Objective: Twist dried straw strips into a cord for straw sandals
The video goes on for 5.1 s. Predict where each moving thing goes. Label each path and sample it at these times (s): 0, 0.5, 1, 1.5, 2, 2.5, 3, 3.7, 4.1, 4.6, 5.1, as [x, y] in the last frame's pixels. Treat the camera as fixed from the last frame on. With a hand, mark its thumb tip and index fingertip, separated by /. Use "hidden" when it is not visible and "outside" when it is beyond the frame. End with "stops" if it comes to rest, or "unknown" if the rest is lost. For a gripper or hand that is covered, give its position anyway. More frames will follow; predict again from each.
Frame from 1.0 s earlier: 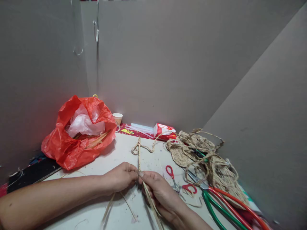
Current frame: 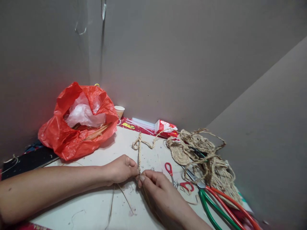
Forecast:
twisted straw cord: [140, 163] [139, 164] [140, 162] [149, 162] [154, 158] [154, 157] [152, 158] [150, 158] [150, 158] [148, 160] [144, 160]
dried straw strip: hidden hidden hidden hidden hidden hidden [89, 168] [91, 163] [95, 164] [125, 169] [131, 173]
left hand: [141, 172]/[137, 180] [145, 172]/[139, 177] [147, 174]/[144, 182] [142, 164]/[133, 170] [106, 152]/[102, 156] [111, 166]/[104, 172] [96, 146]/[104, 139] [105, 149]/[101, 151] [110, 149]/[107, 151] [139, 163]/[136, 165] [141, 171]/[137, 169]
right hand: [142, 176]/[143, 188] [142, 190]/[151, 208] [138, 168]/[144, 184] [146, 165]/[157, 178] [157, 160]/[163, 172] [155, 159]/[162, 171] [156, 161]/[161, 172] [154, 163]/[159, 173] [153, 163]/[158, 174] [150, 163]/[157, 176] [147, 164]/[154, 179]

